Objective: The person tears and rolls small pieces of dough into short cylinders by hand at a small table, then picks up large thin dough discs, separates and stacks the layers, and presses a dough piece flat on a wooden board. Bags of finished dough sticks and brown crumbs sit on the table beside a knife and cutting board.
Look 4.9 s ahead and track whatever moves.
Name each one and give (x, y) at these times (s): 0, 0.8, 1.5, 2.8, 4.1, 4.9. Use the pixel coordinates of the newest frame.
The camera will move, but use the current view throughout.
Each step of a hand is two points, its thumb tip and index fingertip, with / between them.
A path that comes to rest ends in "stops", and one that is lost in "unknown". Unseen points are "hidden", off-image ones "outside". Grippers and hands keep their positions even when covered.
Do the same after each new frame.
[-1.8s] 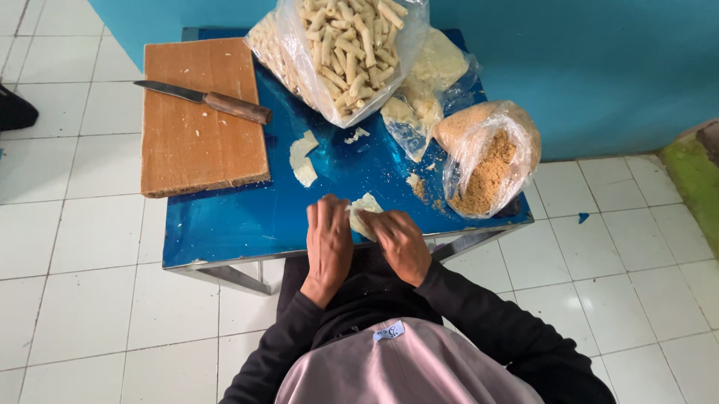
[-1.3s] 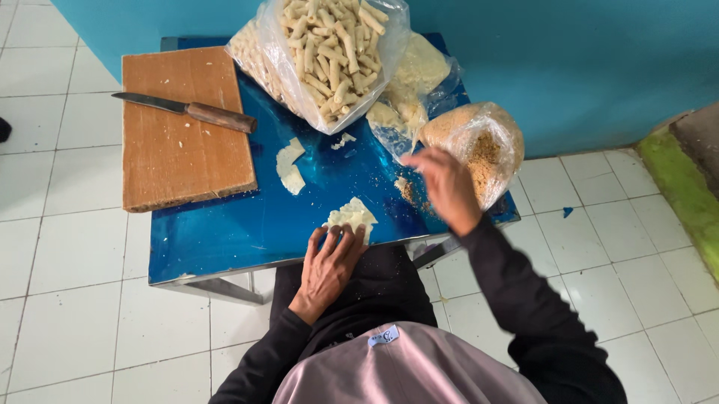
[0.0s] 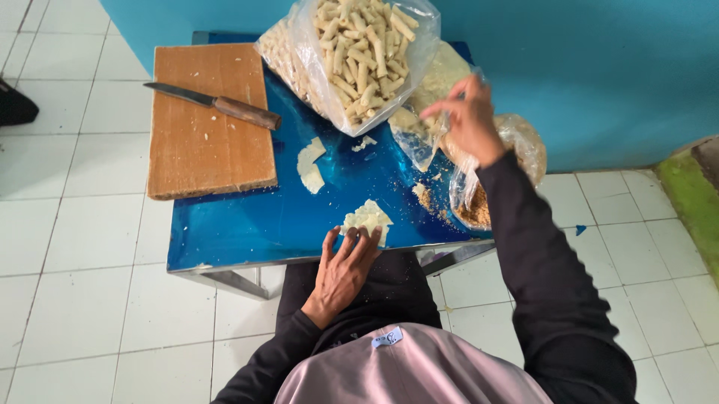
left hand: (375, 254)/(378, 225) (377, 257)/(373, 233) (376, 256)/(372, 231) (378, 253)/(373, 231) (376, 250)/(375, 232) (357, 235)/(344, 220)
right hand: (454, 111)/(422, 114) (403, 217)/(366, 207) (402, 216)/(368, 207) (440, 200)/(441, 197) (430, 213)/(421, 203) (377, 239)/(361, 225)

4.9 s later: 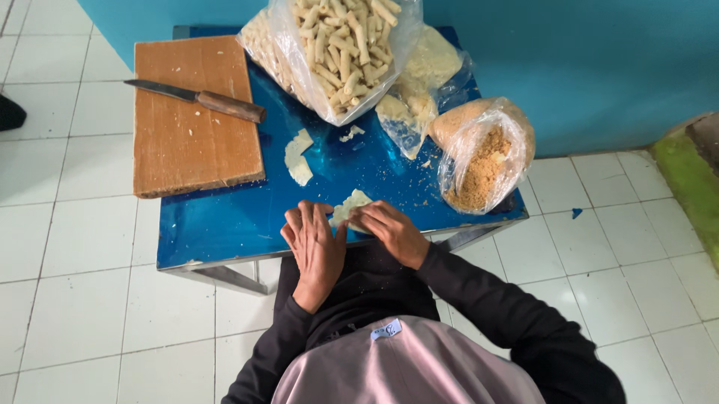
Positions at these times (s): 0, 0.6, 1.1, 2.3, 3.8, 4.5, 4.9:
left hand: (345, 225)/(331, 210) (346, 225)/(336, 215) (344, 226)/(334, 208) (358, 228)/(354, 216) (350, 216)/(349, 210) (350, 212)/(350, 208) (352, 215)/(351, 202)
right hand: (365, 228)/(349, 214) (398, 213)/(383, 213) (380, 207)/(385, 204) (370, 235)/(371, 214) (357, 212)/(362, 207) (363, 206)/(362, 201) (358, 205)/(359, 200)

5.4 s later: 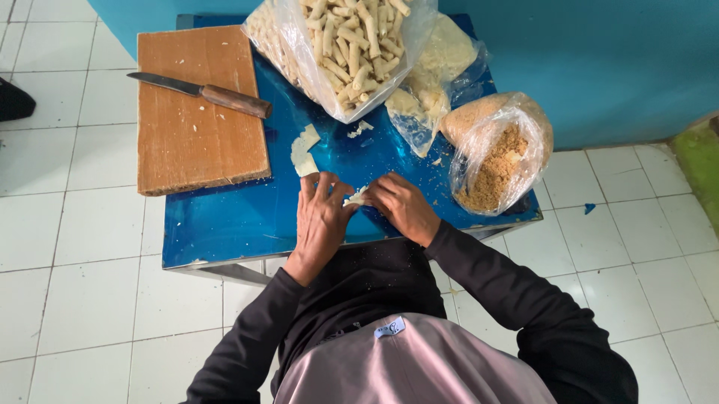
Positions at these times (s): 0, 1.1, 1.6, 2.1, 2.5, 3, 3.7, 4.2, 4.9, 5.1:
small dough wrapper piece for rolling: (357, 199) (347, 205) (358, 208) (364, 202) (364, 199) (363, 198) (366, 195) (367, 198) (374, 201) (379, 200)
left hand: (352, 209)/(350, 190) (326, 201)/(340, 183) (357, 210)/(362, 202) (363, 203)/(365, 185) (362, 200)/(364, 182) (362, 202)/(359, 183) (364, 198)/(359, 186) (369, 199)/(364, 189) (372, 207)/(365, 192) (369, 211)/(360, 183)
right hand: (372, 201)/(366, 193) (363, 203)/(351, 189) (382, 197)/(375, 185) (419, 118)/(425, 124) (447, 122)/(430, 110) (439, 96)/(440, 97) (395, 197)/(361, 186) (402, 205)/(367, 189) (374, 211)/(380, 179) (381, 206)/(386, 176)

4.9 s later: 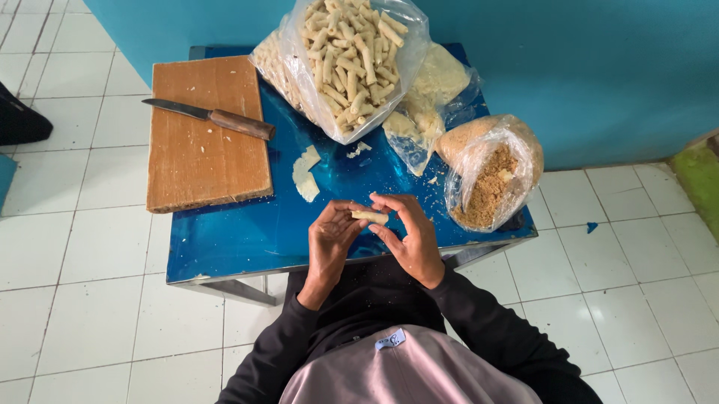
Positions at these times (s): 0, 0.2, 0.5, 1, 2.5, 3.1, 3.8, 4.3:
small dough wrapper piece for rolling: (370, 217) (374, 216) (374, 220) (365, 226) (440, 38) hidden hidden hidden
curved dough scrap: (306, 174) (306, 174) (306, 174) (306, 174) (306, 174) (384, 172) (425, 167) (425, 167)
left hand: (368, 222)/(361, 208) (365, 226)/(356, 200) (366, 223)/(366, 209) (369, 231)/(364, 224) (375, 184)/(370, 166) (395, 176)/(370, 142) (328, 184)/(310, 159) (503, 191)/(510, 154)
right hand: (369, 226)/(375, 196) (376, 221)/(380, 193) (373, 226)/(384, 193) (371, 223)/(367, 199) (433, 88)/(431, 40) (443, 94)/(444, 83) (377, 251)/(373, 204) (508, 153)/(459, 129)

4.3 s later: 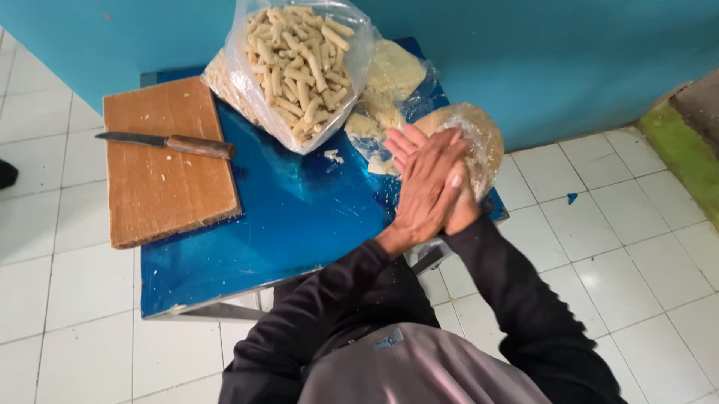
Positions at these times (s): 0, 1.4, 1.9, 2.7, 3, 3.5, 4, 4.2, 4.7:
stack of dough discs with clear plastic bag: (397, 71) (397, 71) (396, 59) outside (259, 217) (237, 258) (269, 273) (262, 267) (291, 240)
left hand: (457, 182)/(459, 144) (367, 153)/(366, 129) (362, 160)/(363, 140) (361, 188)/(351, 155) (235, 273)/(247, 227) (208, 284)/(227, 246) (233, 274)/(252, 242) (224, 252)/(258, 224) (283, 256)/(276, 228)
right hand: (457, 144)/(408, 125) (397, 42)/(389, 32) (388, 52)/(406, 56) outside (293, 183)/(277, 160) (234, 271)/(236, 261) (345, 144)/(338, 126) (299, 287)/(277, 254) (318, 224)/(316, 216)

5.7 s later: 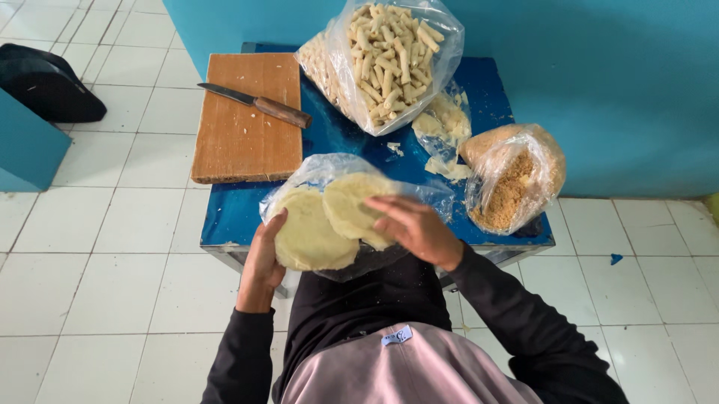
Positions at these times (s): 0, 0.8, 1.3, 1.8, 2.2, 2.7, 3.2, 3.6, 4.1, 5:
stack of dough discs with clear plastic bag: (362, 206) (361, 210) (379, 178) outside (484, 90) stops
stack of thin dough discs: (311, 231) (303, 230) (316, 230) (213, 118) (223, 150) (269, 174) (286, 208) (300, 244) (296, 234) (350, 173)
wooden-handled knife: (255, 101) (255, 101) (255, 101) (255, 101) (255, 101) (274, 108) (285, 116) (309, 141) (285, 115) (309, 89)
wooden cutting board: (249, 117) (249, 117) (249, 117) (249, 117) (249, 117) (274, 120) (277, 131) (306, 164) (327, 183) (327, 183)
left hand: (282, 213)/(296, 203) (342, 259)/(319, 217) (319, 232)/(320, 221) (163, 102)/(197, 82) (189, 121)/(205, 131) (238, 159)/(229, 145) (260, 187)/(258, 172) (275, 226)/(282, 213) (278, 233)/(280, 203) (298, 187)/(335, 168)
right hand: (377, 226)/(367, 201) (362, 207)/(366, 174) (395, 162)/(391, 112) outside (486, 86)/(500, 87) (324, 132)/(314, 114) (305, 133)/(295, 103) (325, 150)/(329, 135) (301, 113)/(296, 94) (355, 207)/(346, 185)

